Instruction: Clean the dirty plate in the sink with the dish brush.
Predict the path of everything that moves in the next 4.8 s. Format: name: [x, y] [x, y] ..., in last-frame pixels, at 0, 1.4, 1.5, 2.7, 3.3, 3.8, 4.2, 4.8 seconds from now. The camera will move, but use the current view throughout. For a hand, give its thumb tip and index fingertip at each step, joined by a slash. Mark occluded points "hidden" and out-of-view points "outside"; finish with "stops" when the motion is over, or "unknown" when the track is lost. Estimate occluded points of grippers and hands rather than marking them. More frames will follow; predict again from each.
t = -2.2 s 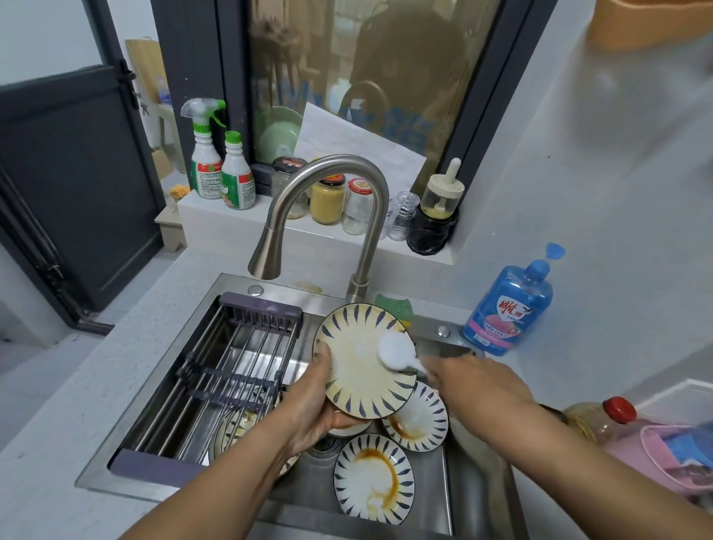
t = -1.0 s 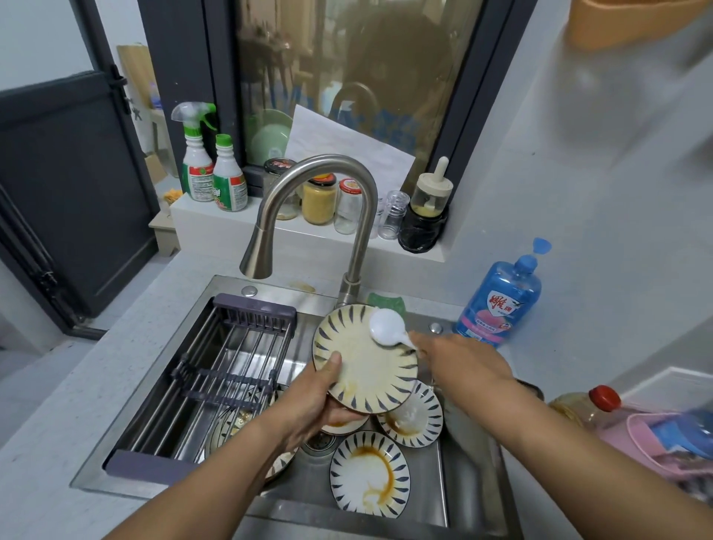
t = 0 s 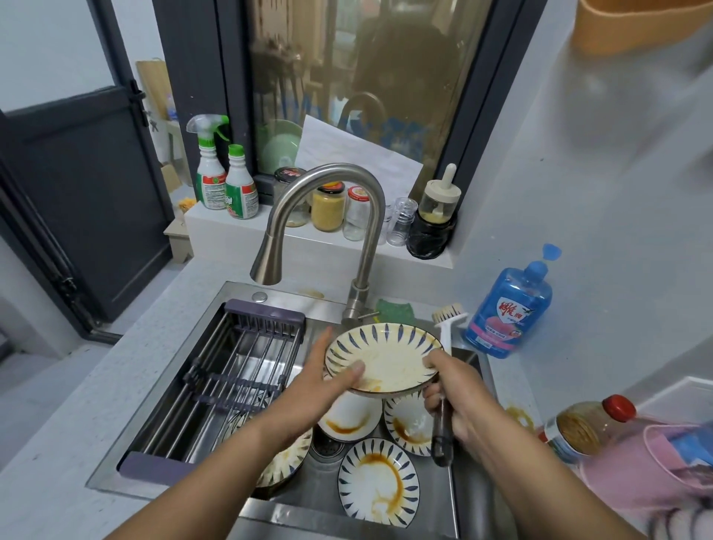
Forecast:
white dish brush: [446, 362] [411, 326] [406, 332] [383, 311] [392, 335] [437, 305] [407, 311] [391, 316]
blue-striped plate: [383, 359] [360, 362] [361, 361] [358, 366] [356, 362] [351, 341] [376, 367] [351, 362]
left hand: [364, 363]/[346, 329] [361, 373]/[351, 337] [362, 370]/[352, 335] [362, 379]/[364, 344] [353, 374]/[354, 345] [340, 354]/[332, 322] [369, 376]/[368, 336] [349, 368]/[348, 340]
right hand: [422, 364]/[417, 365] [426, 338]/[404, 317] [425, 344]/[403, 316] [403, 324]/[381, 290] [414, 341]/[391, 315] [441, 316]/[431, 303] [399, 361]/[384, 310] [413, 317]/[391, 300]

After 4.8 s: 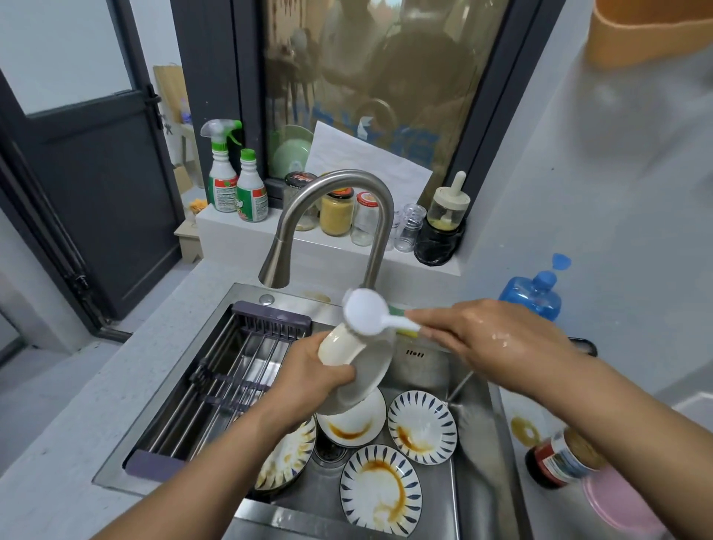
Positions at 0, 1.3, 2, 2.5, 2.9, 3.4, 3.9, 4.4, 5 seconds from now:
white dish brush: [398, 323] [422, 311] [436, 304] [435, 314] [448, 301] [388, 309] [436, 314] [420, 366] [407, 329]
blue-striped plate: [356, 367] [375, 359] [354, 337] [353, 338] [381, 338] [362, 356] [346, 329] [334, 337] [364, 355]
left hand: [355, 373]/[354, 345] [370, 370]/[368, 330] [353, 351]/[343, 322] [352, 346]/[338, 319] [370, 351]/[365, 319] [360, 364]/[363, 334] [337, 337]/[327, 310] [327, 335]/[333, 327] [333, 333]/[352, 331]
right hand: [420, 325]/[398, 306] [406, 355]/[396, 305] [455, 306]/[436, 296] [452, 319]/[432, 310] [413, 329]/[416, 288] [412, 311]/[385, 288] [459, 318]/[438, 308] [446, 376]/[418, 349] [423, 334]/[408, 323]

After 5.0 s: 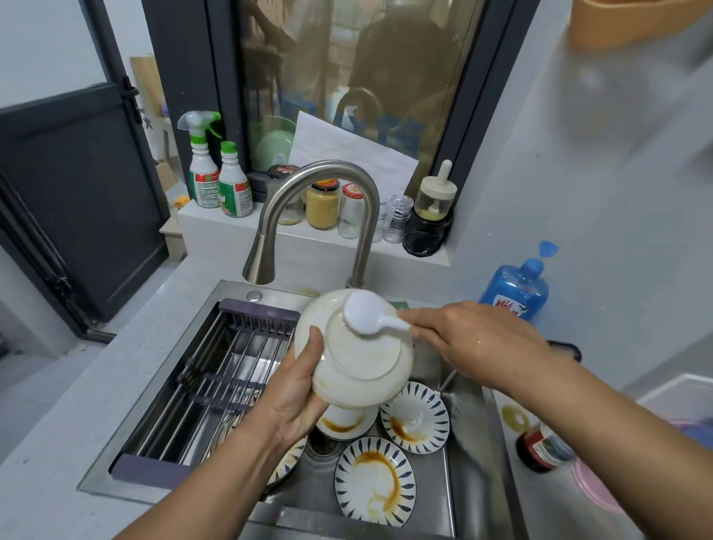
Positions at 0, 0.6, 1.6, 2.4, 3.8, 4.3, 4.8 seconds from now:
white dish brush: [393, 322] [407, 310] [341, 399] [351, 408] [407, 410] [395, 403] [397, 378]
blue-striped plate: [353, 349] [352, 353] [295, 427] [265, 436] [259, 432] stops
white plate with dark rim: [345, 416] [345, 416] [345, 416] [345, 416] [366, 373] [407, 335] [410, 343]
left hand: [320, 329]/[339, 325] [354, 352]/[348, 336] [326, 432]/[336, 427] [293, 451]/[282, 411] [330, 432]/[321, 420] [365, 428]/[372, 400] [363, 406]/[377, 365]
right hand: [410, 326]/[395, 316] [412, 307]/[405, 326] [326, 411]/[327, 418] [348, 399]/[343, 415] [406, 412]/[401, 413] [412, 401]/[400, 396] [414, 380]/[399, 362]

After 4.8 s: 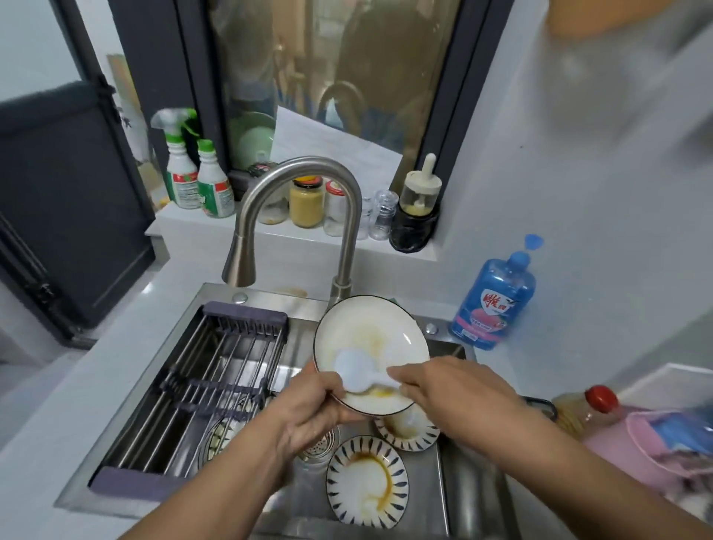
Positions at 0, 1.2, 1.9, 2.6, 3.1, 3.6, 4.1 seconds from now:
white dish brush: [381, 380] [408, 345] [413, 391] [390, 352] [369, 378] [378, 407] [377, 356]
white plate with dark rim: [371, 354] [379, 382] [347, 355] [369, 385] [379, 385] [356, 360] [374, 386]
left hand: [348, 408]/[363, 365] [345, 345]/[360, 347] [310, 340]/[326, 342] [330, 352]/[355, 355] [329, 352]/[365, 363] [319, 345]/[327, 349] [334, 352]/[352, 356]
right hand: [399, 381]/[383, 363] [434, 364]/[413, 334] [430, 401]/[427, 400] [413, 365]/[392, 339] [391, 386]/[369, 361] [396, 415]/[383, 403] [401, 369]/[381, 345]

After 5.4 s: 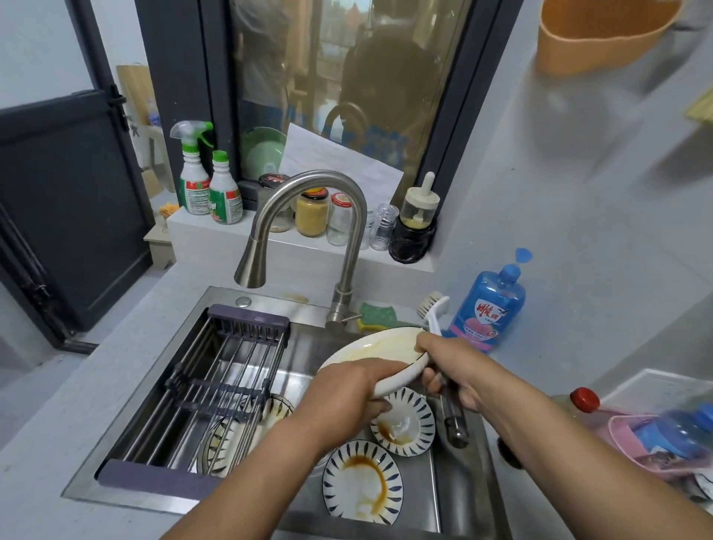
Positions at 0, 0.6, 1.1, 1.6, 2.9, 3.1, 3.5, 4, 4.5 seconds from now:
white dish brush: [441, 356] [409, 331] [417, 323] [438, 326] [431, 304] [399, 307] [430, 325] [433, 288] [413, 293]
white plate with dark rim: [374, 359] [362, 367] [362, 363] [357, 350] [343, 336] [356, 348] [336, 327] [367, 314] [368, 354]
left hand: [392, 407]/[416, 359] [367, 376]/[361, 342] [366, 375]/[356, 339] [360, 374]/[343, 333] [338, 354]/[326, 323] [352, 361]/[339, 332] [323, 333]/[322, 314] [356, 319]/[363, 311] [358, 360]/[360, 327]
right hand: [415, 350]/[416, 356] [421, 335]/[401, 316] [427, 326]/[408, 310] [452, 325]/[430, 316] [446, 303]/[426, 290] [418, 309]/[397, 290] [442, 328]/[421, 317] [388, 309]/[402, 281] [402, 313]/[387, 273]

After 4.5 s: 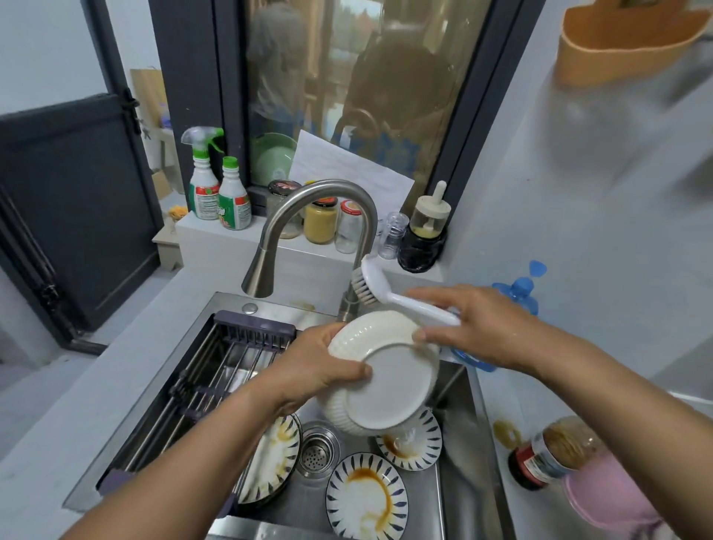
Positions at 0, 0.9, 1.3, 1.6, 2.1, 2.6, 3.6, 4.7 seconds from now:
white dish brush: [426, 310] [416, 364] [432, 340] [423, 327] [397, 367] [381, 361] [395, 398] [387, 418]
white plate with dark rim: [378, 372] [337, 354] [340, 354] [349, 356] [347, 352] [361, 363] [348, 399] [329, 406]
left hand: [367, 377]/[369, 341] [327, 353]/[325, 348] [319, 364]/[326, 349] [326, 350]/[338, 343] [334, 346]/[338, 334] [344, 363]/[351, 347] [365, 434]/[380, 404] [337, 446]/[355, 419]
right hand: [414, 330]/[399, 288] [428, 368]/[405, 349] [447, 344]/[425, 331] [438, 329]/[418, 317] [403, 367]/[385, 353] [392, 360]/[374, 348] [403, 399]/[404, 416] [390, 419]/[389, 425]

